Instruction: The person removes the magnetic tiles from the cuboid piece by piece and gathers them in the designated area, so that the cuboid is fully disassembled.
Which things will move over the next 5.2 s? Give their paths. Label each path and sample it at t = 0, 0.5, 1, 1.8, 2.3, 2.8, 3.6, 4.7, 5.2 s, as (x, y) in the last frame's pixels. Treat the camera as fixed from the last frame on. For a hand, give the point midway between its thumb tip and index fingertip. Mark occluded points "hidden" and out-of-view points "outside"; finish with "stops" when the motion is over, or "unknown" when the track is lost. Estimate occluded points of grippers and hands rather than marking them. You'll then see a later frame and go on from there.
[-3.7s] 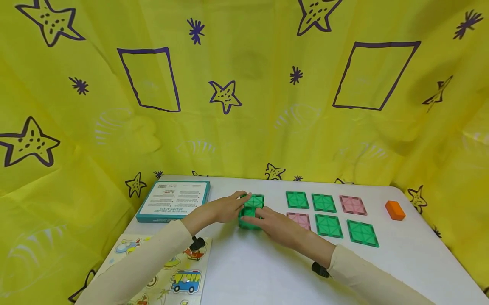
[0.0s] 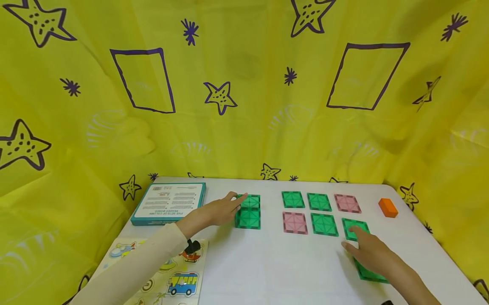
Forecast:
green square magnetic tile: (251, 202) (251, 202) (248, 202) (250, 203) (250, 201) (252, 197) (292, 192) (335, 254) (330, 258)
right hand: (349, 239) (285, 206) (253, 198) (253, 198) (253, 196) (255, 192) (300, 185) (353, 248) (348, 257)

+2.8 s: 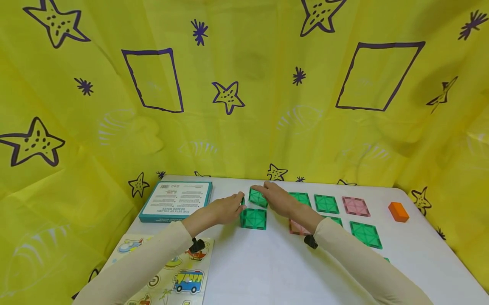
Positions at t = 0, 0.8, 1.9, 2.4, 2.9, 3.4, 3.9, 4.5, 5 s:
green square magnetic tile: (258, 197) (299, 193) (344, 258) (339, 262) stops
right hand: (261, 193) (307, 186) (361, 252) (356, 261) (355, 266) (354, 267) (328, 238) (265, 216) (259, 217)

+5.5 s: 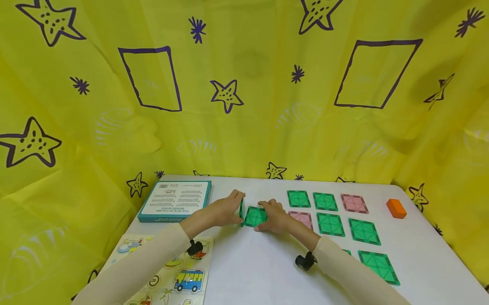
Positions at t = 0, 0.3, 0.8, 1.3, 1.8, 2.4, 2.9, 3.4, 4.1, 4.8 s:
green square magnetic tile: (256, 217) (258, 217) (276, 217) (303, 233) (305, 254) (302, 254) (301, 259) stops
right hand: (260, 217) (262, 217) (280, 218) (305, 235) (305, 257) (305, 263) (278, 238) (248, 211) stops

